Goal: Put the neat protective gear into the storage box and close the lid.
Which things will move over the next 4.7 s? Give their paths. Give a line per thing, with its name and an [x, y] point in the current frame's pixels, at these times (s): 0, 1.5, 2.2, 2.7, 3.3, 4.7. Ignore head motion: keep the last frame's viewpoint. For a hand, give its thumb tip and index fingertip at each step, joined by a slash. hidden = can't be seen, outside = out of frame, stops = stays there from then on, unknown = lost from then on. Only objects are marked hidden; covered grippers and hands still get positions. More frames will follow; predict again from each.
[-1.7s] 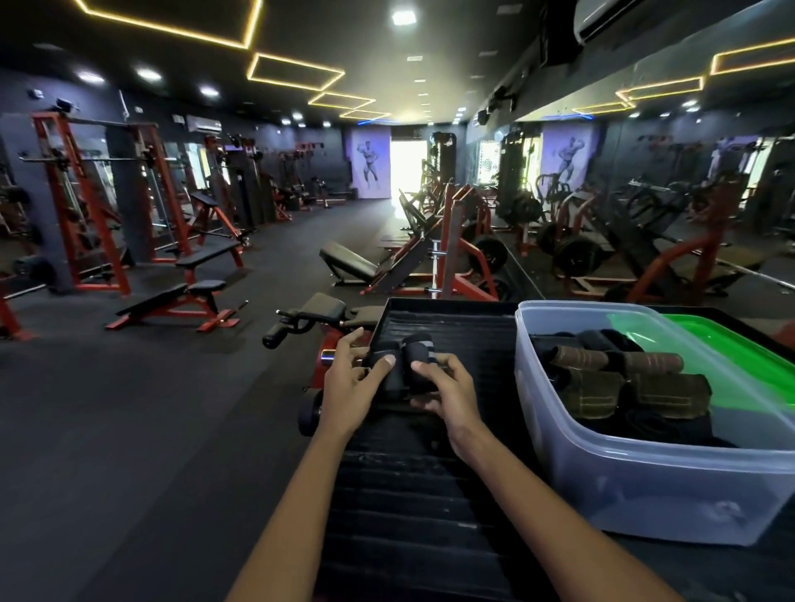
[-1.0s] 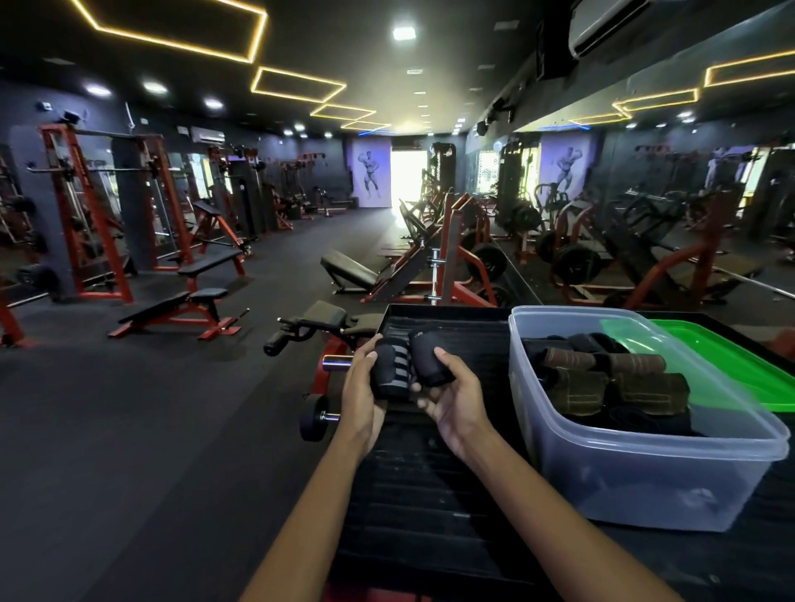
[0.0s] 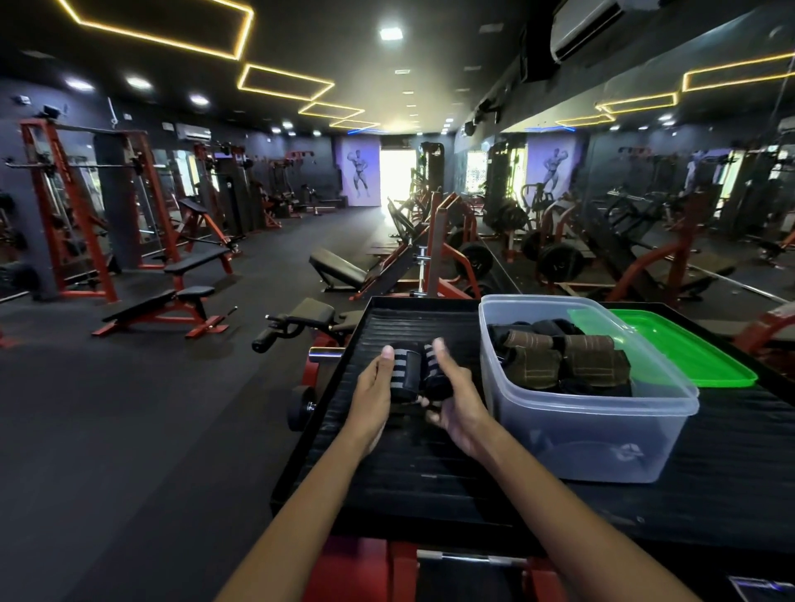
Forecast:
black and grey striped rolled wrap: [404, 375] [475, 286] [520, 294] [519, 310] [512, 312] [508, 315]
black and grey striped rolled wrap: [435, 371] [556, 271] [578, 290] [568, 300] [564, 311] [550, 313]
left hand: [394, 346]/[414, 356] [486, 274]/[477, 276] [535, 307]/[526, 285] [533, 322]/[527, 297] [513, 320]/[516, 298] [499, 318]/[506, 298]
right hand: [426, 345]/[418, 360] [535, 278]/[544, 262] [566, 305]/[572, 281] [561, 317]/[562, 290] [567, 328]/[566, 300] [549, 320]/[538, 298]

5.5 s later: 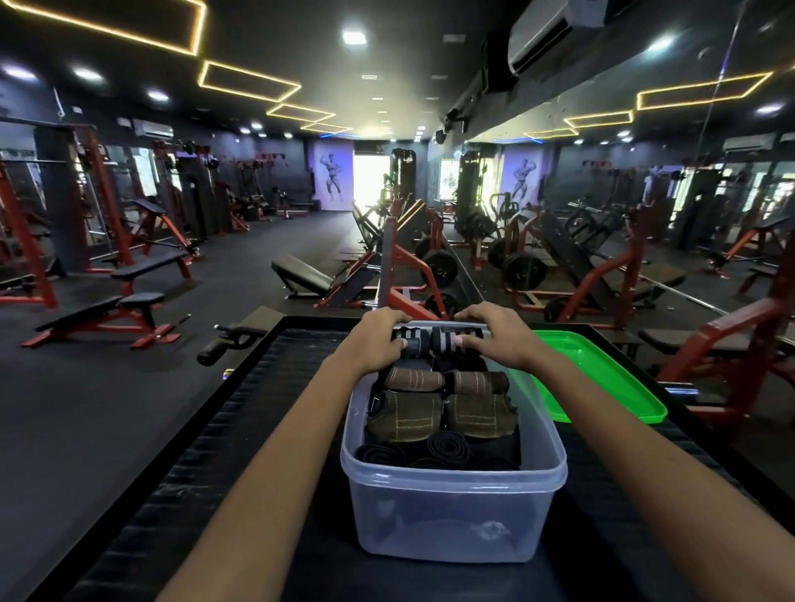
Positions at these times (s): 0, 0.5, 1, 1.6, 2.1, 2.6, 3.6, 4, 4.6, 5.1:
green plastic lid: [586, 375] [586, 375] [586, 375] [576, 375] [573, 378] [586, 360] [512, 286] [448, 268] [463, 265] [450, 297]
left hand: [400, 342]/[404, 319] [459, 323]/[457, 303] [590, 335]/[577, 318] [538, 391]/[523, 374] [535, 395]/[517, 373] [545, 361]/[532, 343] [429, 307]/[446, 297] [371, 298]/[369, 282] [391, 264]/[388, 277] [423, 246]/[419, 243]
right hand: [456, 338]/[457, 319] [508, 342]/[508, 327] [617, 357]/[617, 341] [641, 387]/[643, 373] [620, 391]/[628, 379] [635, 378]/[638, 372] [592, 287]/[582, 285] [527, 273]/[523, 264] [536, 230]/[540, 222] [425, 263]/[427, 257]

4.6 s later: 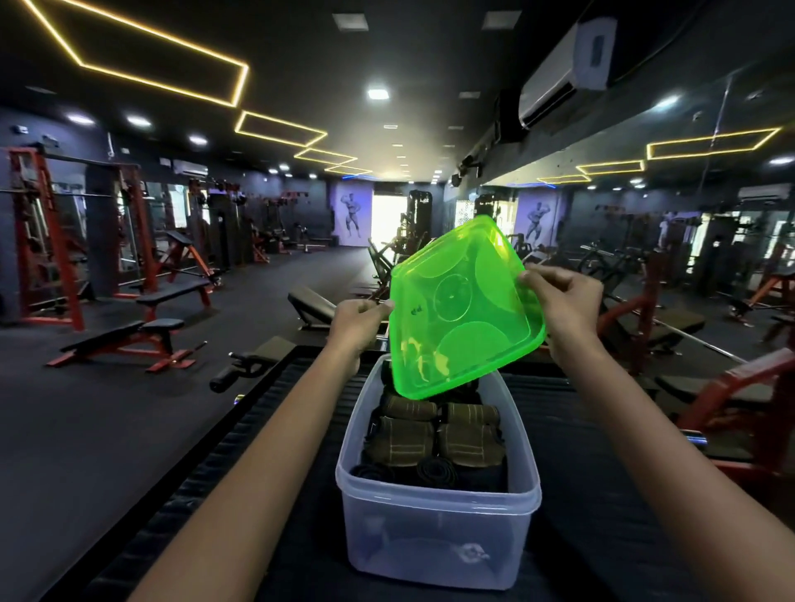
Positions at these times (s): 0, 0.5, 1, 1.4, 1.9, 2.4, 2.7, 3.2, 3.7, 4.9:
green plastic lid: [457, 304] [442, 333] [431, 352] [441, 380] [441, 410] [447, 415] [447, 417] [448, 423] [449, 431] [446, 420]
left hand: [393, 301]/[390, 312] [421, 286]/[417, 284] [358, 343]/[368, 344] [380, 362]/[382, 365] [386, 388]/[380, 389] [387, 392]/[374, 381] [390, 378]/[377, 374] [404, 360]/[389, 345] [391, 343]/[386, 352] [402, 373]/[393, 353]
right hand: [522, 276]/[527, 269] [420, 302]/[423, 296] [481, 336]/[487, 346] [479, 358]/[485, 369] [485, 379]/[485, 385] [489, 391]/[502, 379] [501, 380]/[500, 372] [493, 369]/[488, 382] [485, 355]/[483, 370] [456, 366]/[473, 350]

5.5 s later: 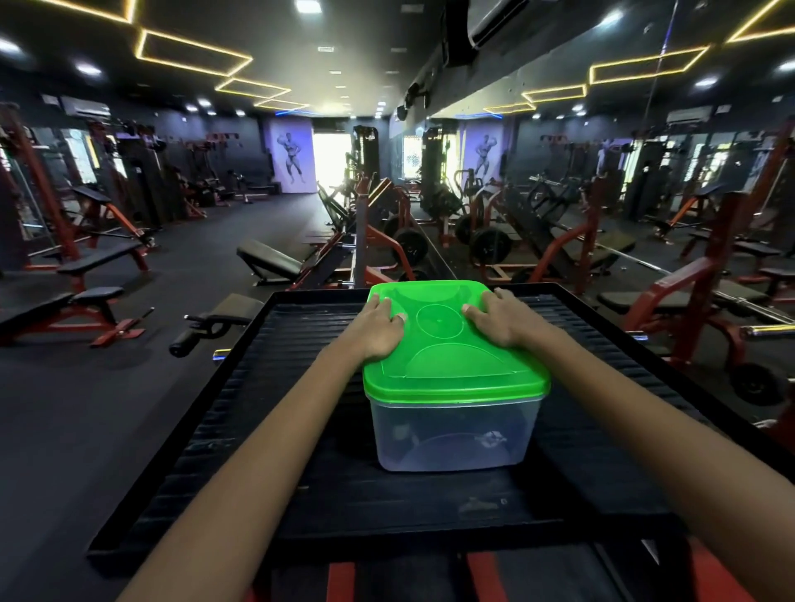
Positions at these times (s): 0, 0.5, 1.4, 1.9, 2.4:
green plastic lid: [447, 335] [445, 334] [468, 315] [491, 296] [486, 276]
clear plastic storage box: [452, 400] [449, 401] [464, 367] [493, 341] [490, 314]
left hand: [400, 313]/[383, 295] [377, 309]/[371, 316] [415, 360]/[373, 291] [458, 346]/[419, 297] [461, 319]/[427, 279]
right hand: [464, 305]/[487, 296] [512, 352]/[519, 373] [545, 306]/[563, 300] [549, 363]/[570, 306] [538, 326]/[555, 279]

